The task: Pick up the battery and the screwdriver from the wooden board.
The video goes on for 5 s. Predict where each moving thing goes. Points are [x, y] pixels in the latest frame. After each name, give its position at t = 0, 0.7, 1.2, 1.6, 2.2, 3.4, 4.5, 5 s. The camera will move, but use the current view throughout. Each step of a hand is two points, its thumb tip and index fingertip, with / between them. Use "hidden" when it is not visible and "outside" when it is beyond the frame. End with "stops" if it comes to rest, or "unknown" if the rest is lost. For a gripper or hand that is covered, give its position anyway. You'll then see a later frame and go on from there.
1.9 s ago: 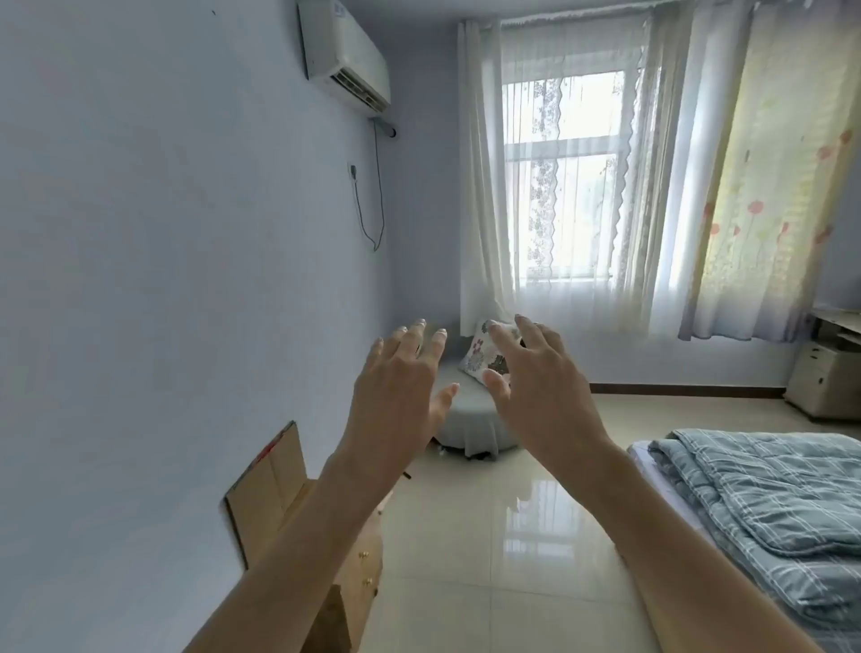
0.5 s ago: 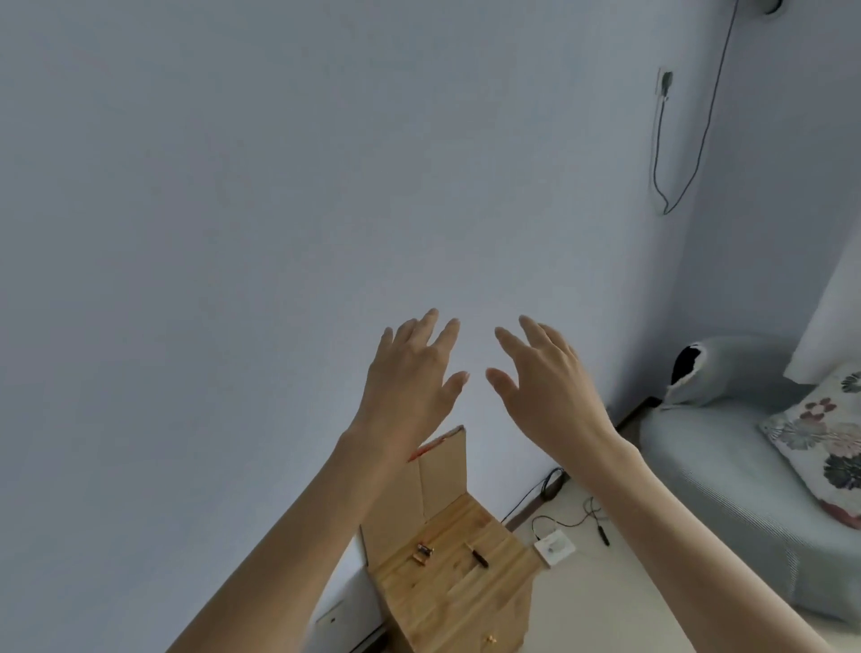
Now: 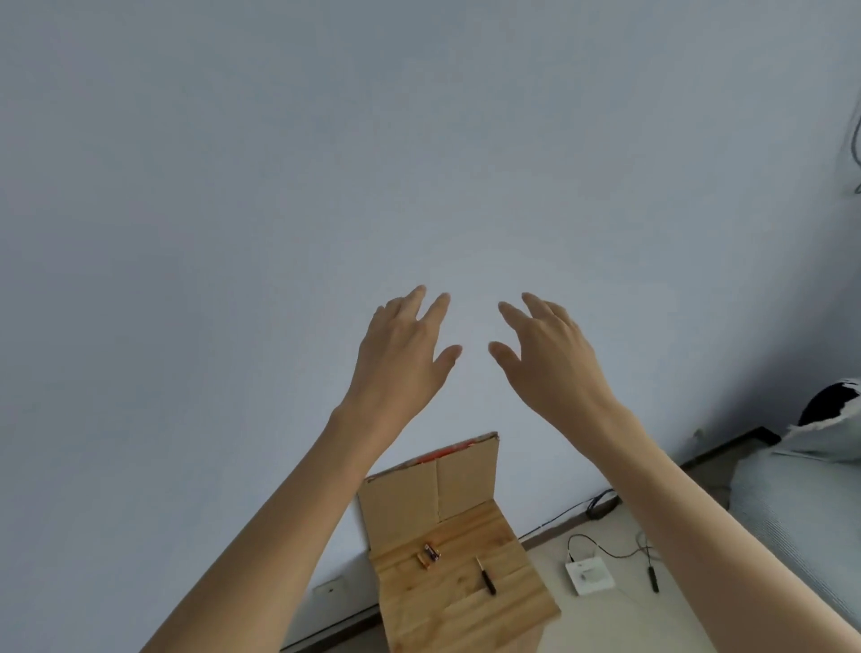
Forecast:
bunch of orange and blue batteries: [428, 555] [428, 555] [428, 555] [428, 555] [431, 559] [433, 559] [561, 444] outside
small black screwdriver: [486, 578] [486, 578] [486, 578] [486, 578] [483, 578] [482, 576] [602, 491] outside
left hand: [457, 343]/[440, 290] [432, 432]/[424, 403] [434, 543]/[424, 514] [435, 578]/[425, 543] [438, 566]/[426, 539] [441, 565]/[438, 549] [566, 458]/[576, 435] outside
right hand: [498, 342]/[508, 306] [471, 424]/[474, 415] [478, 533]/[479, 525] [481, 578]/[482, 560] [490, 585]/[485, 574] [486, 581]/[481, 574] [606, 488]/[607, 474] outside

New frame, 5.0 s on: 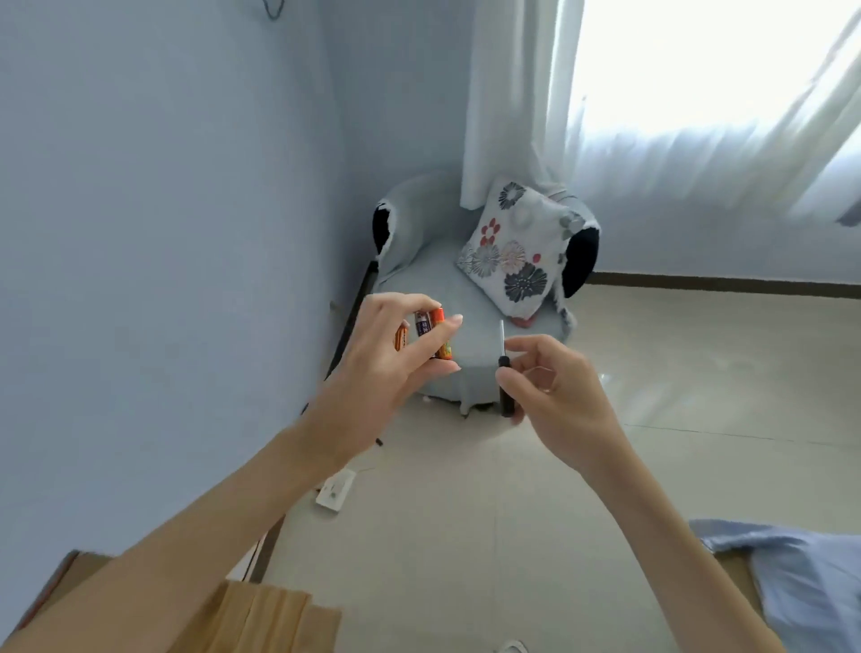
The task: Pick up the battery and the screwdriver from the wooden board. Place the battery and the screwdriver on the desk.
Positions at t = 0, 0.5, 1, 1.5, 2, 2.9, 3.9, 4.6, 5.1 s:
bunch of orange and blue batteries: [425, 333] [771, 196] outside outside outside outside outside outside outside
small black screwdriver: [504, 373] [819, 261] outside outside outside outside outside outside outside
left hand: [443, 354]/[450, 312] [774, 227]/[791, 199] outside outside outside outside outside outside outside
right hand: [505, 374]/[503, 349] [814, 262]/[825, 242] outside outside outside outside outside outside outside

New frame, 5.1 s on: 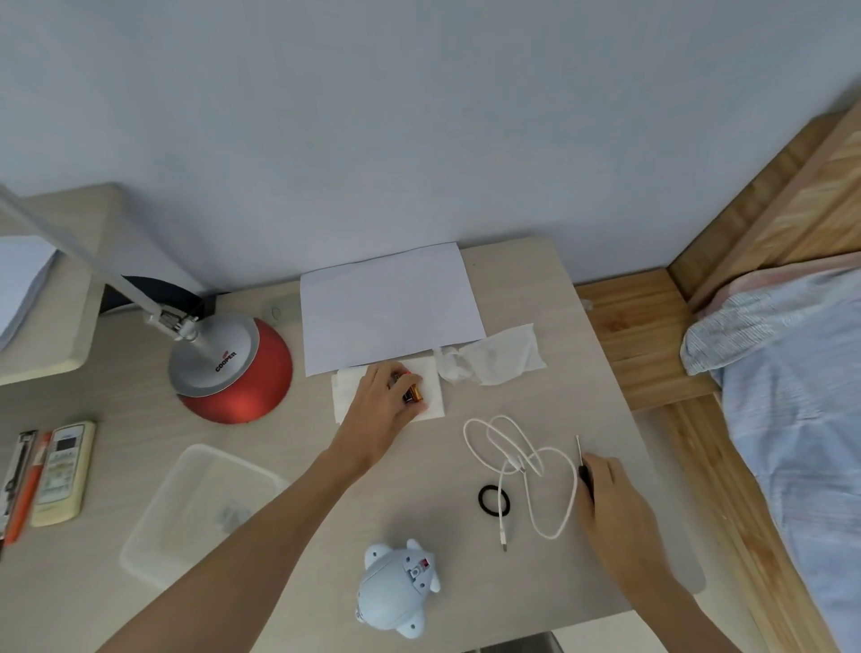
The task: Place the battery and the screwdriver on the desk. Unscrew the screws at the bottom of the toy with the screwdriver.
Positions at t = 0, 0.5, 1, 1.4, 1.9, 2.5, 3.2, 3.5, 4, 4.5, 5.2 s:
small black screwdriver: [584, 471] [611, 475] [536, 494] [449, 571] [449, 563] [458, 560] [468, 565] stops
pale blue animal toy: [396, 588] [396, 588] [402, 574] [406, 573] [409, 570] [420, 565] stops
left hand: [419, 402]/[417, 382] [396, 504]/[381, 452] [430, 608]/[395, 526] [429, 602]/[400, 538] [430, 594]/[407, 532] [443, 589]/[426, 525] stops
right hand: [583, 484]/[585, 467] [614, 485]/[614, 474] [534, 474]/[523, 463] [465, 549]/[458, 561] [462, 545]/[459, 557] [461, 553]/[470, 556] [460, 559]/[475, 555] [468, 558]/[473, 547] [469, 561]/[469, 547] [470, 563]/[467, 551] [456, 561]/[469, 555]

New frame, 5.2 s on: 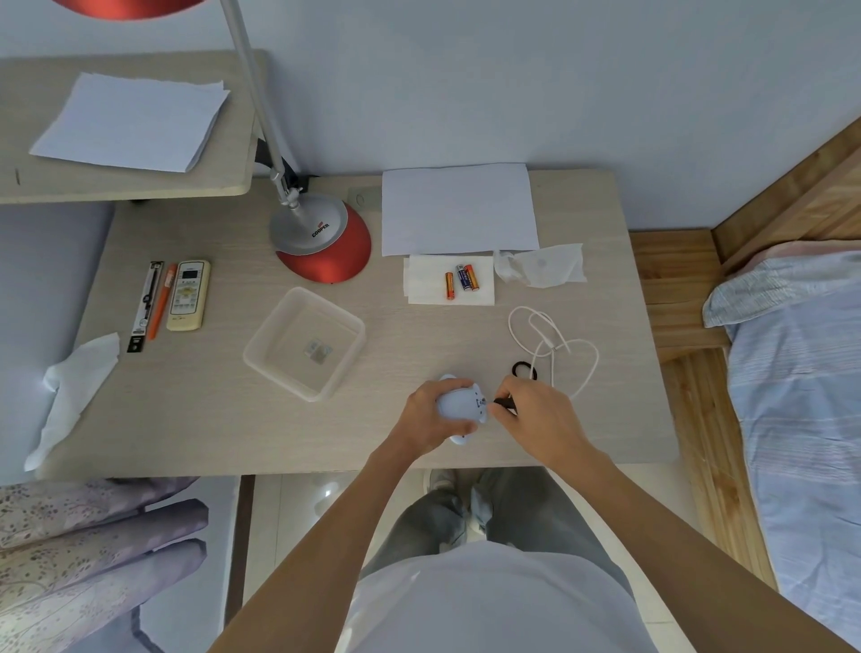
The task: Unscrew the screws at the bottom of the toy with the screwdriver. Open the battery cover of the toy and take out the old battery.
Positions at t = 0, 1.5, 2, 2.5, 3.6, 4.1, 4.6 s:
small black screwdriver: [503, 403] hidden [613, 390] stops
pale blue animal toy: [459, 407] [446, 407] stops
pale blue battery cover: hidden hidden [442, 411] [444, 410] [442, 409] [438, 402] [359, 424]
left hand: [476, 426]/[469, 383] [454, 425]/[446, 379] [429, 423]/[428, 369] [429, 447]/[459, 394] [431, 434]/[461, 398] [432, 444]/[453, 401] [362, 479]/[376, 424]
right hand: [492, 402]/[502, 400] [546, 374]/[553, 351] [461, 431]/[448, 393] [459, 428]/[445, 395] stops

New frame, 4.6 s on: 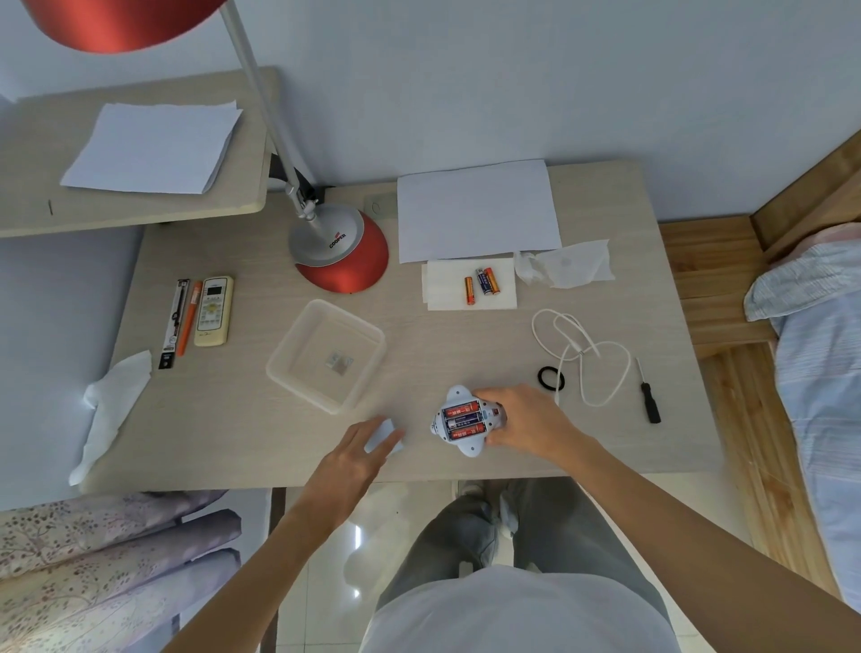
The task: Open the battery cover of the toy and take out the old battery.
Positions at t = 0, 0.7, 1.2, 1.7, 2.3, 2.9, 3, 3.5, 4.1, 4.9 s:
red AA battery: [461, 409] [461, 409] [461, 409] [461, 409] [466, 411] [475, 405] [476, 405] [395, 362] [345, 364] [343, 364]
left hand: [388, 490]/[399, 435] [452, 447]/[466, 403] [451, 449]/[471, 400] [451, 445]/[477, 399] [460, 445]/[477, 392] [465, 420]/[471, 395] [463, 422]/[470, 396] [396, 365]/[396, 353] [350, 367]/[348, 364] [470, 464]/[466, 401]

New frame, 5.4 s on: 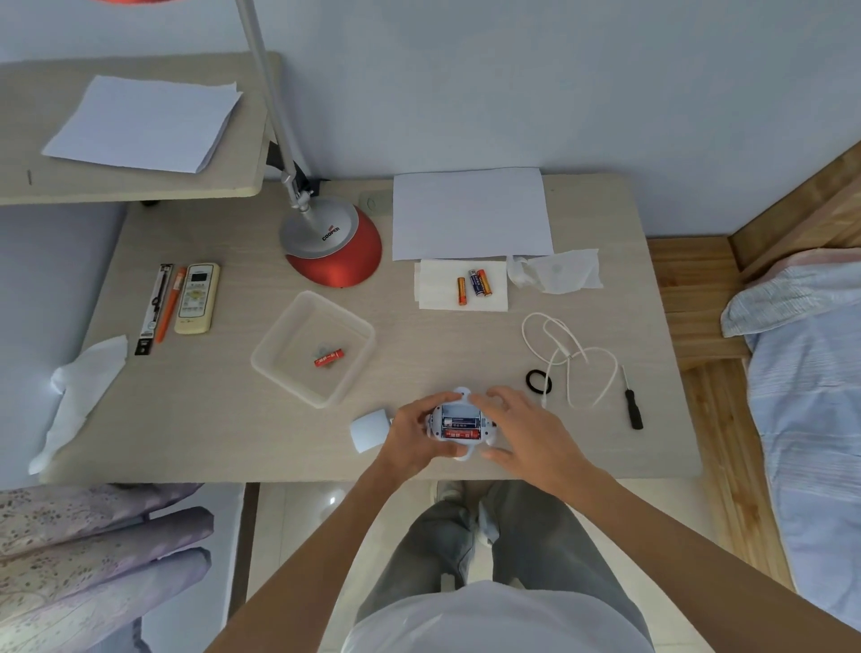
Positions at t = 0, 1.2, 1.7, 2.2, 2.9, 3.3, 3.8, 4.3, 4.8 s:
dark blue AA battery: [460, 423] [440, 420] [456, 415] [456, 421] [334, 353] [335, 367] [341, 363] stops
left hand: [463, 450]/[456, 401] [466, 450]/[462, 400] [465, 433]/[454, 394] [455, 423]/[464, 408] [337, 359]/[331, 353] [338, 375]/[332, 367] [396, 399]/[390, 374] [434, 462]/[472, 428] [434, 448]/[474, 428]
right hand: [482, 448]/[474, 392] [484, 449]/[457, 415] [476, 446]/[473, 408] [476, 446]/[472, 411] [475, 443]/[474, 409] [476, 444]/[474, 411] [476, 445]/[475, 410] [477, 443]/[476, 409] [477, 439]/[474, 402]

